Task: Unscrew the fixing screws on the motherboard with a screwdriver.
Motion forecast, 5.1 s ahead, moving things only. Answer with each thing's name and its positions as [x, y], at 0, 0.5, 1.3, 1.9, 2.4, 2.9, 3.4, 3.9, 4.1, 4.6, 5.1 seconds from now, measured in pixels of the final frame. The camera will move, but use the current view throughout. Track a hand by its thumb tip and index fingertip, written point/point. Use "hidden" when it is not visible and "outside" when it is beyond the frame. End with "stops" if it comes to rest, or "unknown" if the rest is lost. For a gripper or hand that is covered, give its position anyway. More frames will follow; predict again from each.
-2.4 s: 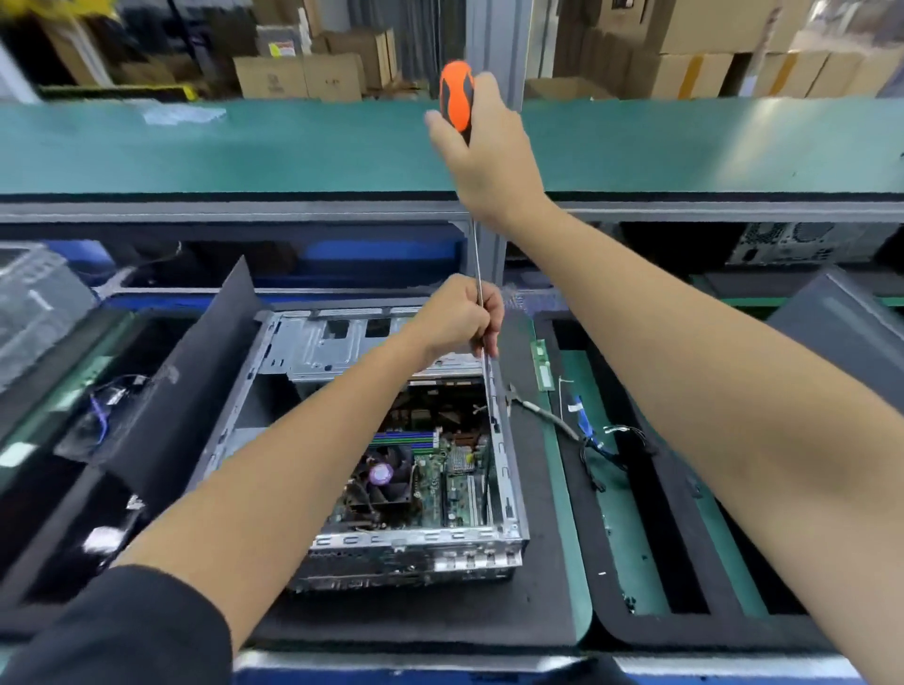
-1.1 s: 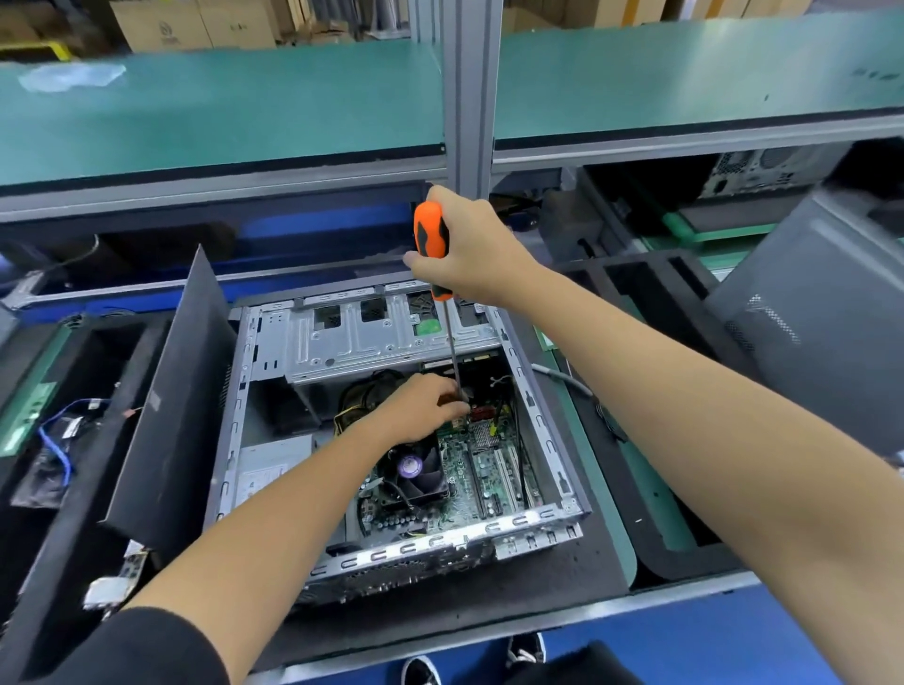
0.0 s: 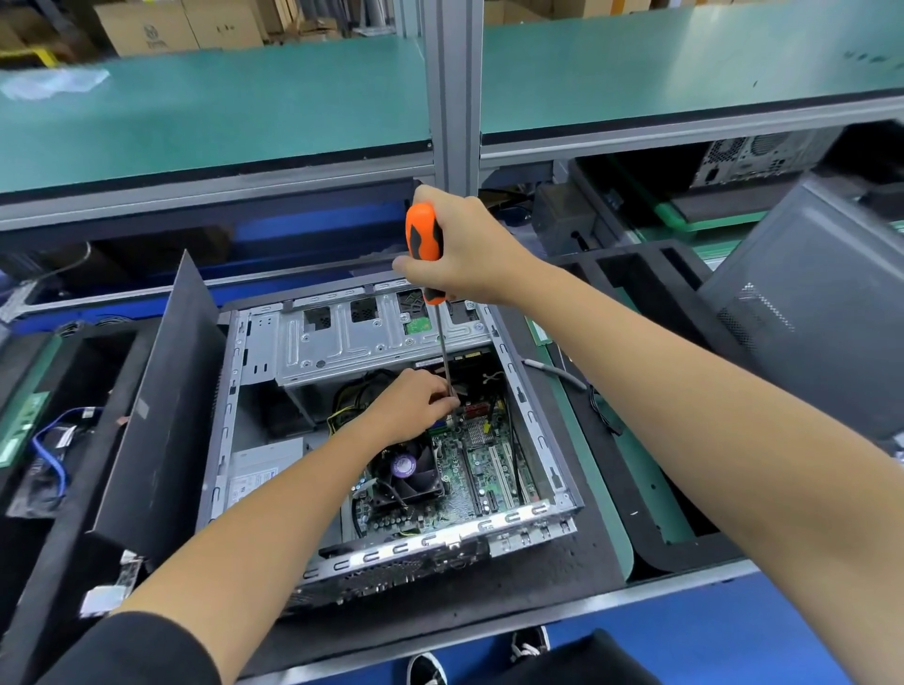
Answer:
orange and black long screwdriver: [436, 305] [439, 305] [440, 304] [437, 305] [446, 313] [454, 314] [440, 323] [445, 314] [448, 314] [457, 312] [449, 309]
left hand: [455, 395]/[436, 413] [459, 395]/[444, 416] [457, 392]/[441, 410] [455, 395]/[435, 413] [462, 397]/[431, 415] [465, 397]/[434, 417] [450, 363]/[459, 375] [463, 359]/[446, 377] [466, 356]/[444, 379] [458, 339]/[473, 348] [468, 340]/[450, 353]
right hand: [392, 259]/[421, 239] [397, 261]/[425, 240] [396, 258]/[425, 237] [389, 263]/[422, 245] [407, 271]/[426, 256] [407, 249]/[459, 254] [407, 288]/[407, 278] [395, 258]/[450, 257] [425, 276]/[448, 271] [444, 265]/[453, 270] [391, 227]/[444, 239]

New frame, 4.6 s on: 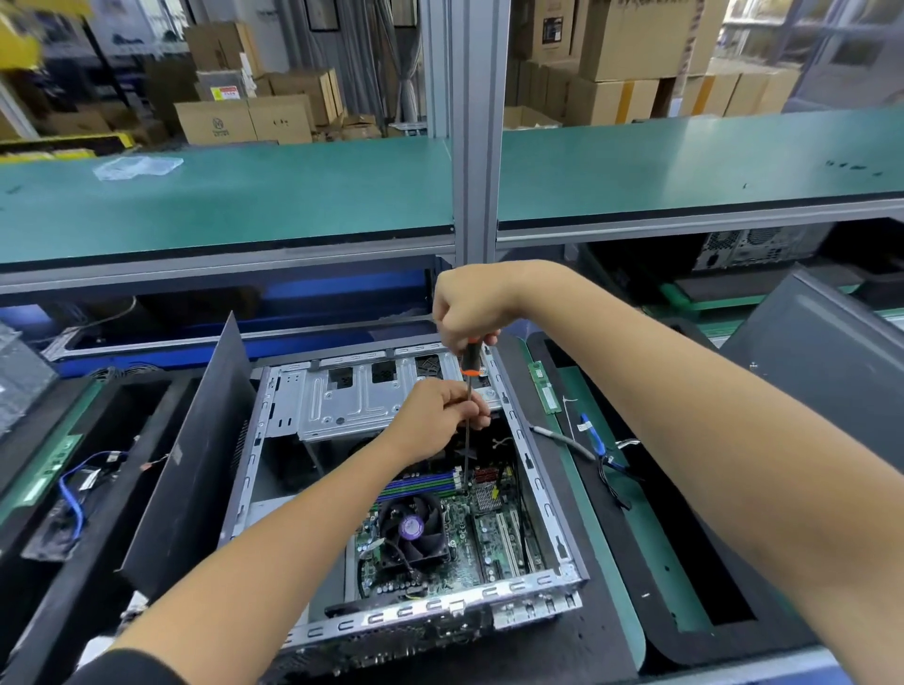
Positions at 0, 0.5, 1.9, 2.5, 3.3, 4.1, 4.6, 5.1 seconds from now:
left hand: [471, 403]/[484, 413] [480, 404]/[462, 416] [480, 413]/[481, 424] [474, 412]/[485, 428] [481, 418]/[474, 427] [476, 414]/[477, 429] [483, 419]/[467, 431] [487, 414]/[470, 430]
right hand: [461, 337]/[469, 342] [417, 304]/[462, 315] [433, 325]/[452, 316] [446, 340]/[448, 329] [456, 335]/[445, 341] [446, 333]/[450, 328] [452, 355]/[443, 338] [450, 311]/[476, 314]

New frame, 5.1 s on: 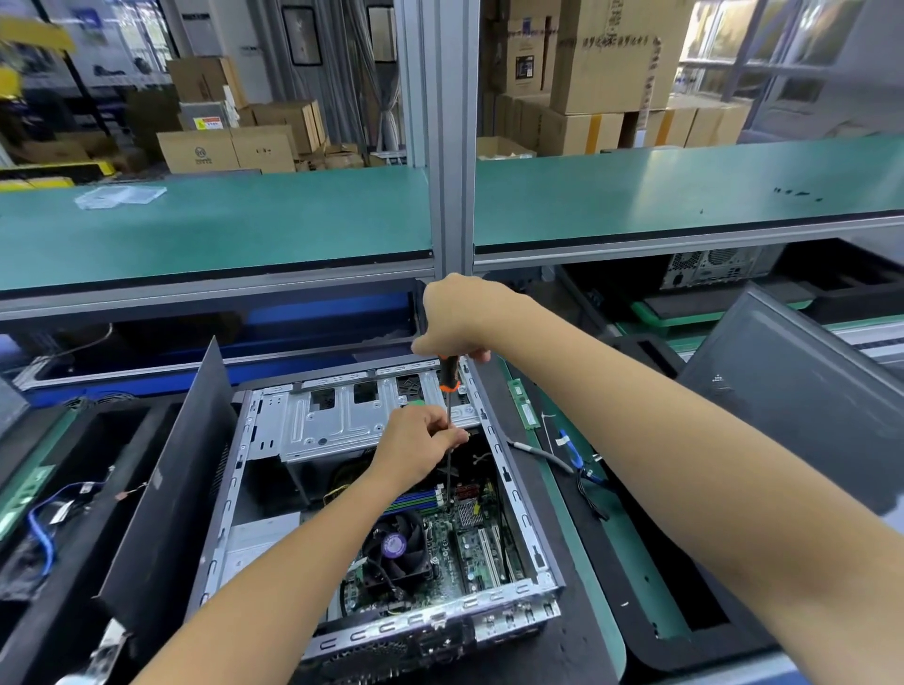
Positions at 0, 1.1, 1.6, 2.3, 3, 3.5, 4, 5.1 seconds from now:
orange and black long screwdriver: [448, 395] [438, 395] [438, 396] [441, 392] [434, 395] [435, 393] [437, 387] [457, 342]
left hand: [466, 430]/[449, 446] [456, 424]/[458, 433] [447, 438]/[454, 450] [465, 436]/[438, 449] [450, 452]/[441, 468] [458, 451]/[431, 461] [433, 482]/[436, 480] [448, 494]/[450, 499]
right hand: [426, 332]/[450, 334] [406, 335]/[434, 335] [396, 366]/[409, 345] [399, 345]/[421, 335] [386, 346]/[404, 331] [401, 350]/[416, 335] [411, 341]/[435, 332] [435, 264]/[465, 262]

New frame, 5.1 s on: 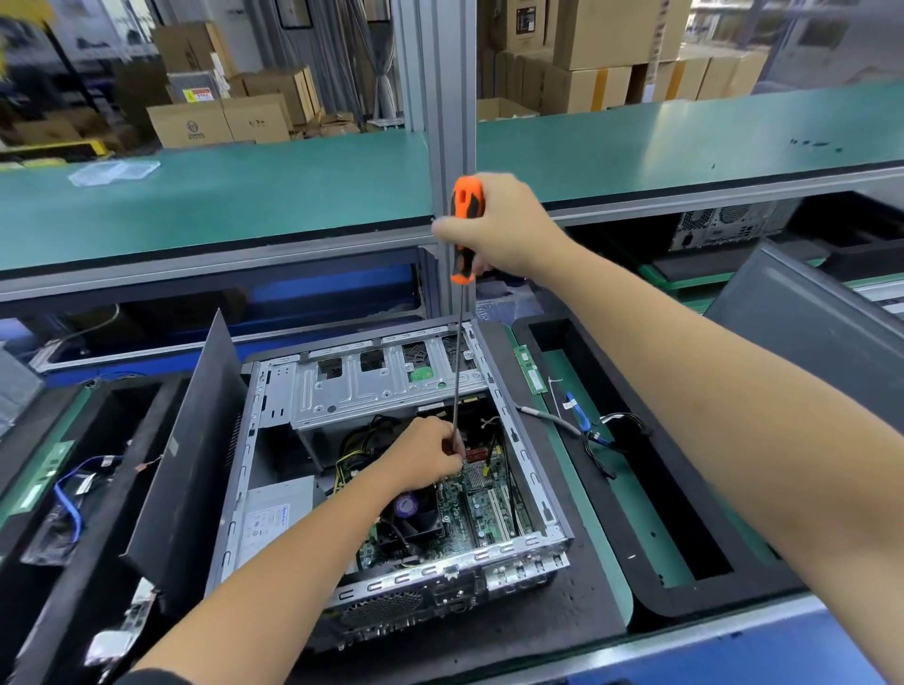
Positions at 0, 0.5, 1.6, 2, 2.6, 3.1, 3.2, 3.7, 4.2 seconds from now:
orange and black long screwdriver: [462, 304] [563, 233] [638, 259] [524, 211] [446, 325] [481, 346] [480, 347] [477, 345] [484, 347]
left hand: [458, 456]/[459, 460] [545, 406]/[548, 409] [636, 402]/[627, 412] [522, 369]/[520, 389] [471, 444]/[440, 457] [487, 464]/[493, 461] [488, 467]/[499, 458] [472, 456]/[477, 451] [497, 434]/[497, 425]
right hand: [437, 222]/[468, 218] [553, 133]/[563, 147] [631, 187]/[644, 196] [509, 115]/[521, 122] [421, 278]/[445, 269] [452, 303]/[469, 278] [451, 307]/[468, 281] [446, 308]/[464, 283] [453, 306]/[471, 283]

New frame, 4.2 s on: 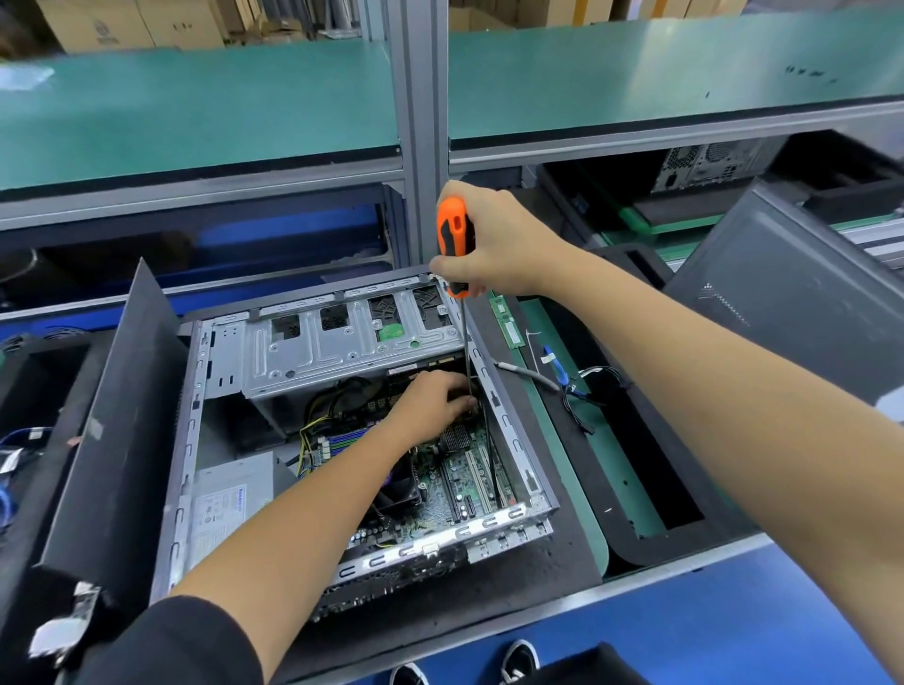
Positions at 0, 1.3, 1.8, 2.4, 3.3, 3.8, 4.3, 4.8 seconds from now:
left hand: [475, 396]/[475, 386] [477, 396]/[470, 397] [471, 420]/[471, 411] [472, 419]/[458, 416] [470, 419]/[457, 422] [476, 415]/[463, 416] [463, 340]/[472, 318] [480, 340]/[488, 349]
right hand: [427, 257]/[449, 228] [444, 262]/[447, 245] [440, 257]/[461, 247] [440, 258]/[467, 252] [439, 261]/[466, 246] [447, 270]/[446, 265] [474, 265]/[461, 277] [440, 255]/[486, 254]

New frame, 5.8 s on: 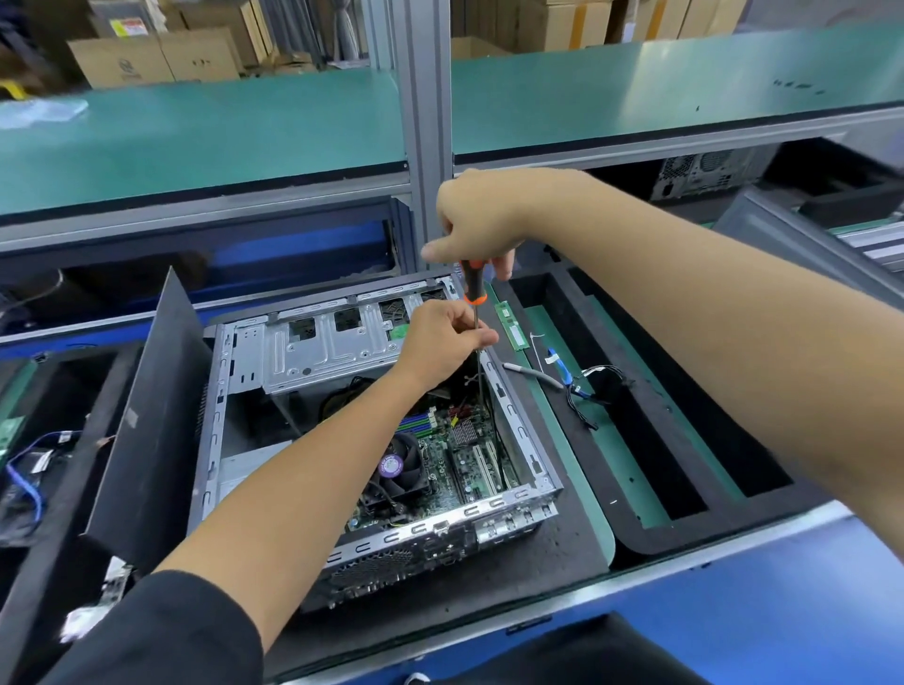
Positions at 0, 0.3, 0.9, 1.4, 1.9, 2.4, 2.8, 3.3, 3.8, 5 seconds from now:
left hand: [491, 335]/[470, 345] [486, 336]/[487, 338] [491, 334]/[463, 337] [485, 332]/[491, 335] [488, 335]/[490, 338] [488, 336]/[472, 342] [482, 340]/[489, 345] [494, 341]/[466, 350] [486, 346]/[474, 357] [478, 410]/[465, 411]
right hand: [430, 246]/[474, 248] [480, 272]/[450, 272] [443, 246]/[469, 251] [433, 231]/[476, 239] [486, 264]/[464, 272] [443, 246]/[475, 239] [462, 273]/[454, 264] [467, 263]/[467, 259] [438, 239]/[465, 236] [458, 251]/[458, 231]

